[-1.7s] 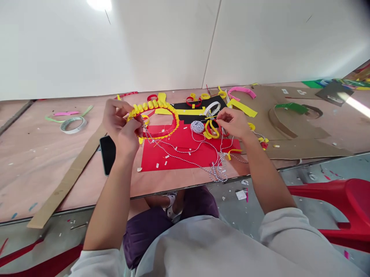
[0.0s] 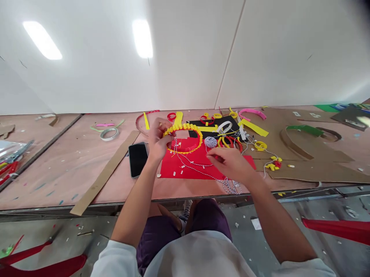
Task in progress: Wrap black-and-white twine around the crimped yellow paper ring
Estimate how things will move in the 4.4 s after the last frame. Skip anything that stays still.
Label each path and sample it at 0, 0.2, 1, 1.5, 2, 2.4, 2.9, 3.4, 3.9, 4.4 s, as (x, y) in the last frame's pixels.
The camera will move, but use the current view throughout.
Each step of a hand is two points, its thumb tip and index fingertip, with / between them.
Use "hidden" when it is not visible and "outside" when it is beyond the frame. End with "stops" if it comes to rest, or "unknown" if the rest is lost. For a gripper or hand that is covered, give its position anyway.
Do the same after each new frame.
crimped yellow and red paper ring: (183, 138) (185, 138) (188, 141) (187, 138) (188, 141) (186, 138) (184, 139) (183, 140) (184, 139) (172, 128)
black-and-white twine: (217, 171) (213, 167) (210, 168) (211, 167) (209, 170) (210, 167) stops
left hand: (172, 139)/(169, 127) (174, 140)/(171, 129) (179, 141)/(176, 132) (182, 141)/(177, 131) (182, 142)/(178, 132) (185, 142)/(177, 131) (180, 138)/(173, 128) (178, 136)/(172, 128) (179, 135)/(173, 128) (170, 128)/(160, 121)
right hand: (210, 155)/(208, 158) (181, 145)/(176, 139) (183, 146)/(184, 143) (179, 145)/(183, 137) (179, 145)/(182, 145) (181, 143)/(186, 144) (178, 142)/(184, 142) (184, 137)/(186, 142) (187, 144)/(188, 145) (188, 139)/(191, 139)

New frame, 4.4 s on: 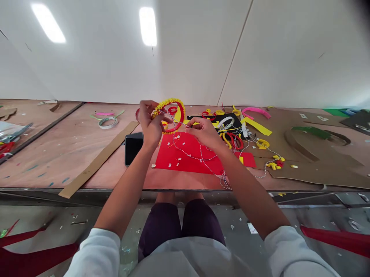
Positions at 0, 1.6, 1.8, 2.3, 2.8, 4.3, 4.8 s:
crimped yellow and red paper ring: (169, 116) (161, 114) (162, 116) (162, 117) (161, 119) stops
black-and-white twine: (205, 158) (214, 156) (214, 155) (214, 155) hidden (207, 154) (207, 154)
left hand: (166, 115)/(156, 107) (156, 116)/(147, 103) (157, 119)/(150, 104) (158, 120)/(152, 107) (158, 120)/(151, 108) (166, 117)/(156, 111) (165, 117)/(155, 110)
right hand: (185, 129)/(188, 130) (247, 164)/(244, 168) (240, 167)/(235, 168) (240, 158)/(243, 159) unknown

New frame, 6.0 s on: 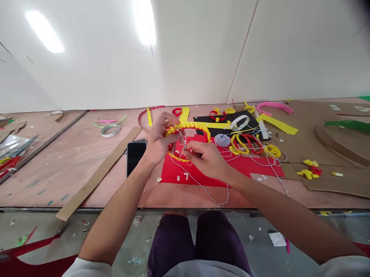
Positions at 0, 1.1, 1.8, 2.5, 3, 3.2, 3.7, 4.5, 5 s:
black-and-white twine: (211, 173) (214, 178) stops
left hand: (180, 137)/(175, 126) (182, 138)/(177, 127) (181, 137)/(176, 127) (186, 140)/(180, 129) (188, 142)/(183, 129) (188, 141)/(185, 128) (185, 138)/(179, 128) (186, 130)/(176, 127) (187, 135)/(180, 130)
right hand: (181, 152)/(189, 158) (194, 148)/(192, 147) (205, 138)/(204, 138) (199, 142)/(201, 143) (196, 144)/(192, 145) (197, 142)/(192, 142) (205, 138)/(205, 139) (199, 139)/(200, 140) (200, 140)/(201, 141)

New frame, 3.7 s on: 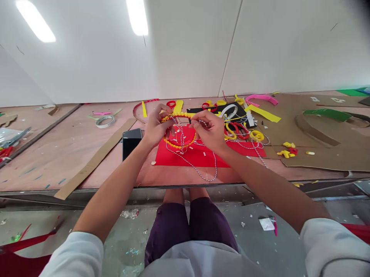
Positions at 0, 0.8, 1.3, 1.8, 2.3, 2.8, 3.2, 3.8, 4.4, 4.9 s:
crimped yellow and red paper ring: (180, 131) (178, 125) (177, 128) (177, 123) (178, 125) (175, 122) (178, 125) (176, 125) (168, 120) (169, 121)
black-and-white twine: (202, 160) (203, 156) (201, 158) (201, 156) (202, 157) (201, 154) (199, 154) (201, 148) (196, 142) (195, 149)
left hand: (176, 123)/(170, 113) (177, 114)/(168, 113) (177, 118)/(171, 115) (173, 113)/(168, 112) (177, 116)/(170, 111) (172, 114)/(166, 110) (175, 117)/(171, 113) (174, 116)/(170, 111) (165, 114)/(161, 108) (165, 108)/(159, 109)
right hand: (193, 120)/(194, 122) (188, 122)/(189, 123) (189, 123)/(190, 124) (190, 122)/(184, 121) (180, 130)/(178, 131) (190, 125)/(192, 129) (191, 131)/(194, 132) (190, 126)/(195, 128) (199, 118)/(197, 117) (182, 137)/(183, 137)

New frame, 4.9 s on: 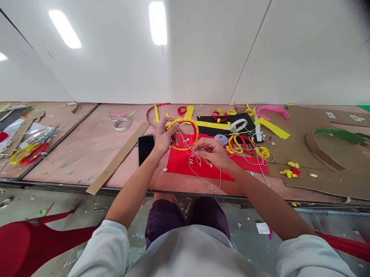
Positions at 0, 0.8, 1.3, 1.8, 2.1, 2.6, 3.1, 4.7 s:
crimped yellow and red paper ring: (183, 135) (177, 129) (174, 125) (176, 126) (174, 126) (174, 126) (175, 126) (178, 127)
black-and-white twine: (205, 164) (207, 165) (208, 157) (209, 158) (209, 158) (219, 176) (219, 169) hidden
left hand: (181, 124)/(174, 122) (175, 119)/(169, 120) (173, 122)/(163, 116) (176, 123)/(165, 116) (175, 123)/(165, 116) (176, 123)/(165, 117) (176, 122)/(167, 116) (177, 125)/(170, 117)
right hand: (194, 152)/(194, 151) (202, 154)/(201, 150) (221, 147)/(228, 152) (224, 157)/(226, 161) (217, 157)/(219, 161) (312, 181)/(313, 184) (237, 160)/(238, 165) unknown

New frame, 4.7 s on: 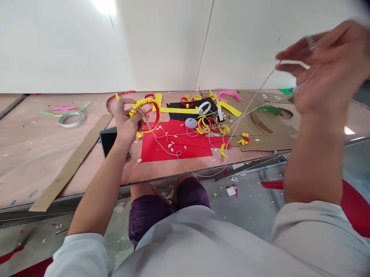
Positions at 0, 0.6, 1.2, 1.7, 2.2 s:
crimped yellow and red paper ring: (145, 115) (145, 115) (145, 115) (146, 115) (154, 123)
black-and-white twine: hidden (203, 153) (202, 153) (200, 155) (178, 155)
left hand: (144, 113)/(134, 105) (144, 114)/(134, 104) (146, 113)/(134, 105) (146, 114)/(135, 105) (151, 120)/(143, 111)

